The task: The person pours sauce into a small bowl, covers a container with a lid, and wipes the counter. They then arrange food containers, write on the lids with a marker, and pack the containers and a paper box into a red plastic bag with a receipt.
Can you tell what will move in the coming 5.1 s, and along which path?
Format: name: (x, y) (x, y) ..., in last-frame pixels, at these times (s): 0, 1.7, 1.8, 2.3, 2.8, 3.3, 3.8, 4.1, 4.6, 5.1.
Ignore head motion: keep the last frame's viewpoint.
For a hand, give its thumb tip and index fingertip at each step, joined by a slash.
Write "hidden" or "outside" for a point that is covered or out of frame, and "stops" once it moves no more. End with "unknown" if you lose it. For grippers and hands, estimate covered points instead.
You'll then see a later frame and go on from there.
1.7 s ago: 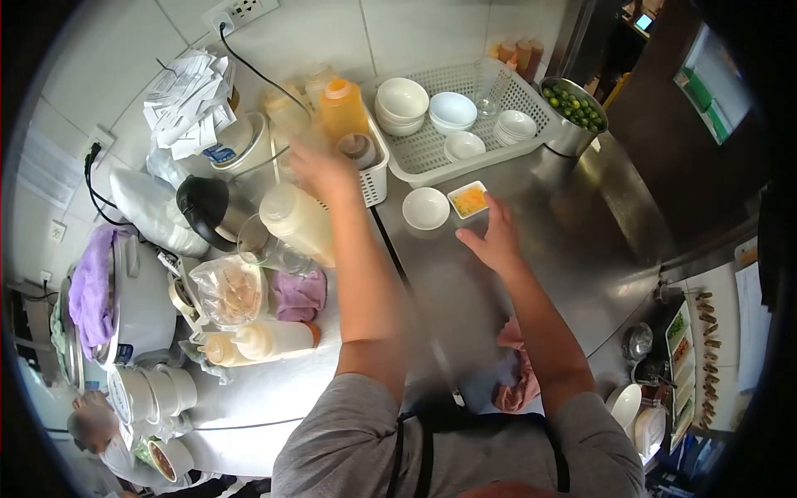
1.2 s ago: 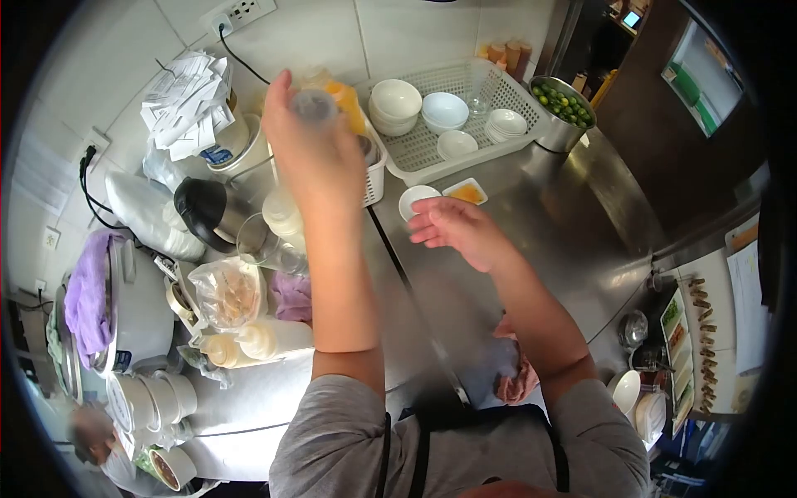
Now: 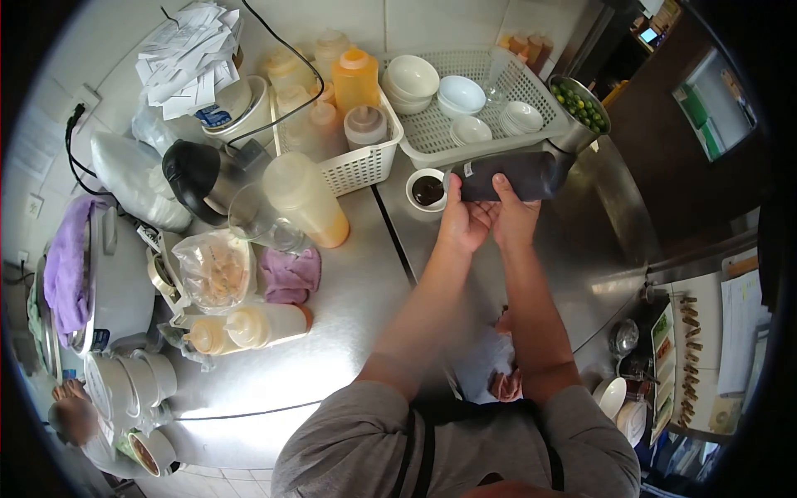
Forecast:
dark sauce squeeze bottle: (501, 177) hidden hidden hidden hidden (324, 127) hidden hidden hidden hidden
paper tub of glazed chicken: hidden outside outside (548, 468) (404, 444) (238, 406) (224, 366) stops
empty white bowl: (610, 397) (610, 397) (610, 397) (610, 397) (612, 401) (567, 237) (429, 67) (415, 72) (316, 165) hidden
pink cleaning cloth: (504, 371) outside outside outside (582, 426) (553, 285) (437, 99) (439, 110) (484, 313) (200, 468)
left hand: (459, 174)/(481, 172) (602, 278)/(603, 249) (616, 371)/(625, 349) (552, 465)/(543, 454) (363, 456)/(372, 423) (218, 422)/(237, 405) (227, 407)/(241, 397) (199, 433)/(206, 425) (147, 470)/(151, 467) (140, 456)/(141, 447)
right hand: (498, 175)/(513, 161) outside outside (560, 497)/(555, 489) (612, 408)/(590, 407) (576, 257)/(551, 268) (422, 89)/(413, 100) (415, 80)/(404, 97) (455, 309)/(443, 296) (200, 470)/(200, 469)

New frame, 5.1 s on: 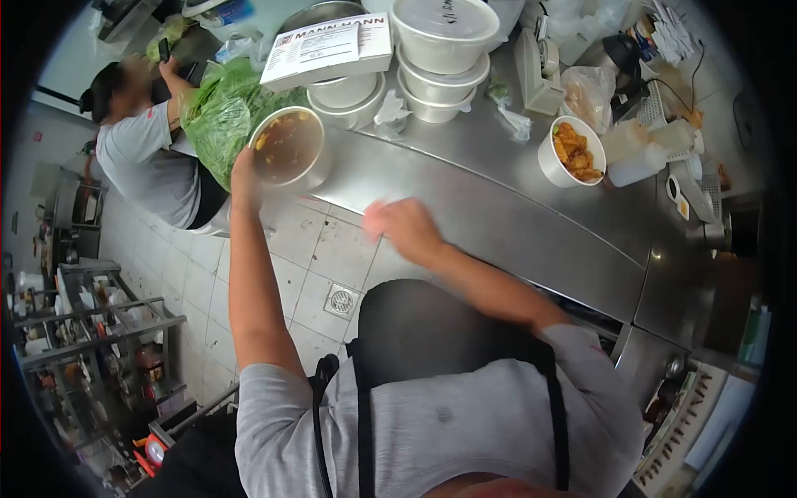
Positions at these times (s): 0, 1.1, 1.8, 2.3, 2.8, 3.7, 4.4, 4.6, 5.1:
pink cleaning cloth: (376, 219) (595, 260) (618, 260) stops
paper tub of brown soup: (289, 148) (387, 168) (396, 151) (586, 214) stops
clear plastic lid: hidden hidden hidden hidden hidden hidden hidden (580, 409) (590, 349)
clear plastic lid: hidden hidden hidden hidden hidden hidden hidden (580, 409) (590, 349)
left hand: (247, 150)/(257, 144) (374, 161)/(382, 155) (425, 177)/(420, 165) (565, 380)/(586, 361) (592, 361)/(610, 360) (599, 344)/(607, 337) (600, 332)/(613, 327) (603, 340)/(615, 337) (590, 352)/(602, 335)
right hand: (396, 218)/(389, 218) (569, 298)/(581, 292) (536, 437)/(541, 438) (546, 439)/(552, 440) (545, 431)/(548, 434) (576, 441)/(576, 443) (581, 436)/(582, 438) (580, 428)/(582, 430) (596, 367)/(596, 362)

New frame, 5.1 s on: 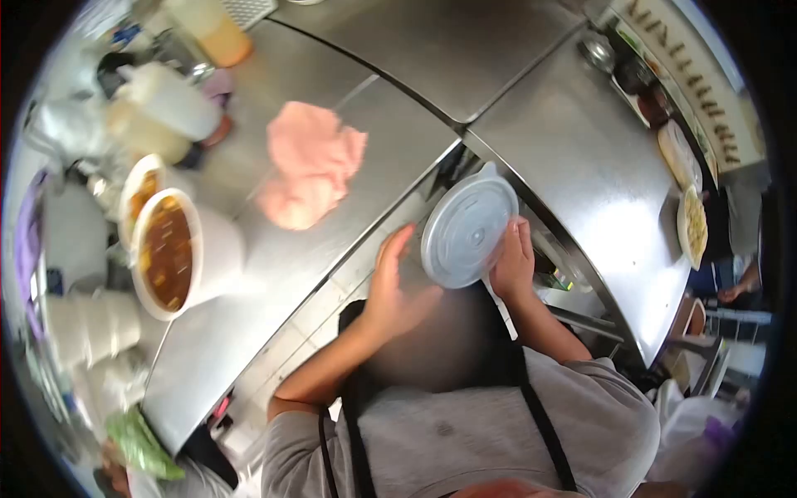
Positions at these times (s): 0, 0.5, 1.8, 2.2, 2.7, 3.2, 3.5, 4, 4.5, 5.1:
clear plastic lid: (470, 229) (281, 269) (146, 256) (77, 378) (92, 419) (96, 404) (89, 386) (51, 303) (176, 236) (171, 250)
clear plastic lid: (470, 229) (315, 239) (191, 233) (122, 348) (124, 386) (126, 374) (118, 360) (96, 293) (104, 215) (93, 209)
left hand: (433, 276)/(416, 235) (273, 347)/(250, 356) (159, 304)/(126, 293) (70, 402)/(84, 396) (94, 444)/(100, 432) (103, 425)/(111, 426) (108, 408)/(113, 412) (87, 371)/(89, 380) (89, 244)/(93, 251) (147, 278)/(132, 265)
right hand: (509, 228)/(501, 224) (365, 231)/(351, 196) (144, 201)/(151, 185) (105, 377)/(83, 381) (119, 416)/(102, 429) (121, 411)/(107, 420) (113, 414)/(100, 406) (56, 295)/(57, 295) (197, 175)/(198, 186) (199, 186)/(210, 190)

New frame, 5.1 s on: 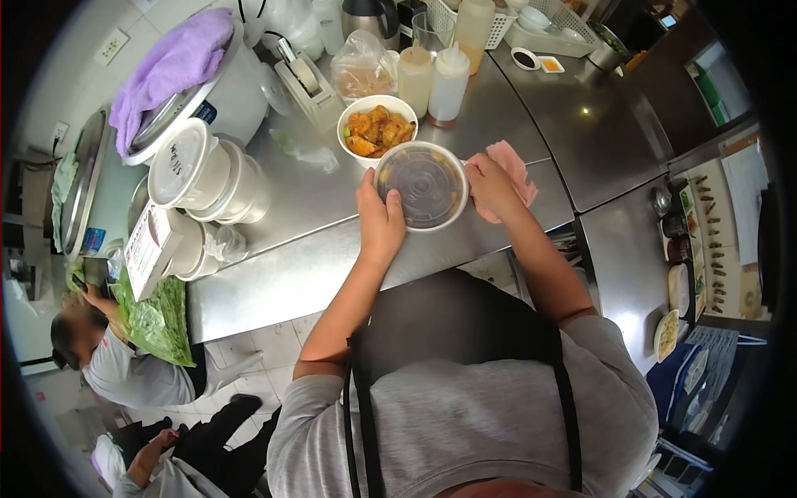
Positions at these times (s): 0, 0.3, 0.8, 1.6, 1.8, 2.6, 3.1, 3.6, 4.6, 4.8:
left hand: (393, 192)/(369, 172) (395, 193)/(369, 171) (381, 165)/(381, 161) (395, 158)/(396, 155) (398, 159)/(399, 155) (407, 166)/(405, 155) (403, 165)/(399, 158) (403, 162)/(400, 158) (399, 173)/(391, 166) (397, 174)/(390, 169)
right hand: (469, 165)/(465, 169) (456, 166)/(457, 165) (430, 145)/(432, 141) (417, 153)/(418, 149) (416, 152)/(417, 147) (422, 160)/(427, 153) (426, 156)/(432, 147) (424, 158)/(430, 147) (423, 159)/(425, 155) (417, 159)/(414, 151)

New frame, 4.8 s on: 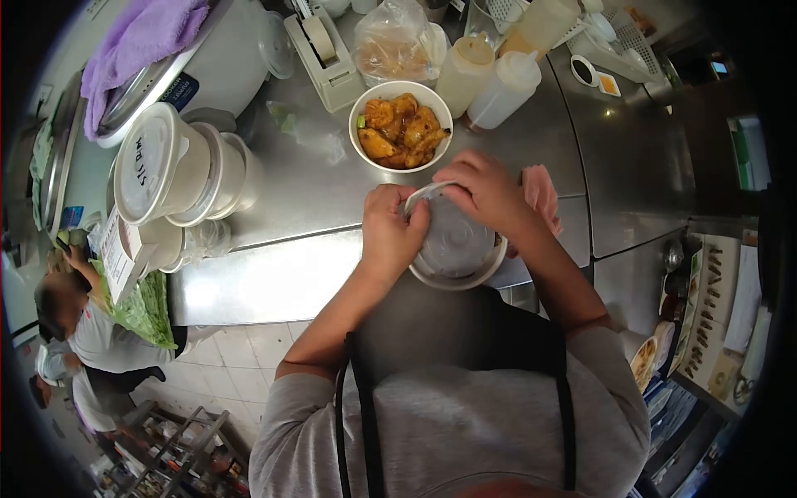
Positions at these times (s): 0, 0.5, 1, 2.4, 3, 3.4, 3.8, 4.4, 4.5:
paper tub of brown soup: (455, 238) (455, 238) (457, 247) (471, 236) (471, 236) (471, 236) (471, 236) (468, 225) (464, 225)
clear plastic lid: (455, 234) (455, 235) (464, 243) (474, 238) (474, 238) (474, 238) (474, 238) (468, 224) (464, 224)
left hand: (419, 202)/(412, 194) (417, 205)/(408, 201) (418, 204)/(418, 210) (336, 108)/(344, 102) (313, 96)/(329, 99) (326, 82)/(333, 97) (293, 104)/(293, 110) (405, 190)/(405, 193) (427, 203)/(427, 201)
right hand: (447, 190)/(447, 179) (440, 190)/(440, 184) (448, 193)/(448, 191) (357, 53)/(366, 63) (286, 63)/(297, 82) (356, 280)/(373, 288) (401, 289)/(414, 291) (515, 266)/(512, 275) (504, 258)/(499, 265)

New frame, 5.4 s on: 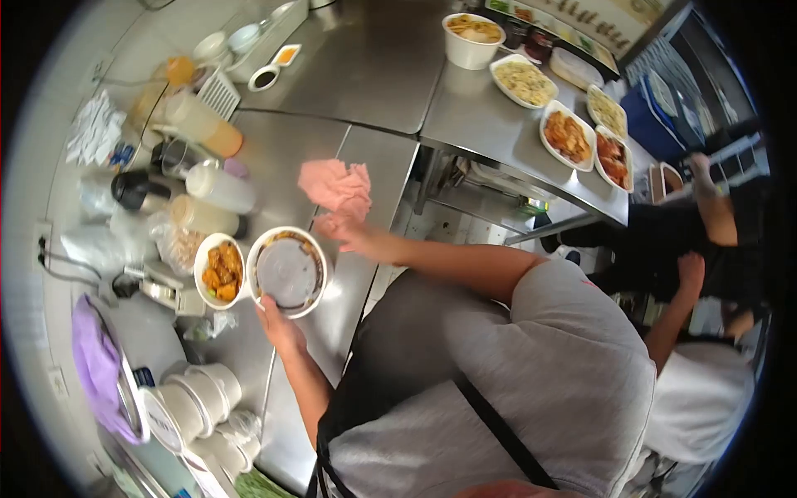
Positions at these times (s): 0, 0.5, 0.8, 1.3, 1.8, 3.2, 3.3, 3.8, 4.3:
pink cleaning cloth: (336, 188) (336, 188) (336, 188) (336, 188) (335, 198) (300, 156) (305, 172) (334, 113) (336, 116)
paper tub of brown soup: (288, 273) (282, 281) (282, 282) (276, 298) stops
clear plastic lid: (288, 271) (281, 281) (280, 283) (274, 298) stops
square white dish of sliced fried meat: (567, 136) (568, 135) (540, 146) (329, 127) (299, 120) (362, 149) stops
left hand: (263, 297)/(262, 285) (258, 306)/(257, 295) (259, 306)/(258, 294) (252, 329)/(249, 322) (294, 173)/(277, 174) (353, 180)/(338, 169) (352, 182)/(338, 168) (340, 171)/(328, 177) (319, 153)/(318, 162)
right hand: (349, 220)/(340, 220) (578, 155)/(571, 160) (557, 171)/(553, 166) (365, 122)/(360, 121) (345, 179)/(333, 153) (319, 147)/(312, 152) (322, 156)/(318, 160) (334, 113)/(332, 113) (334, 118)/(337, 117)

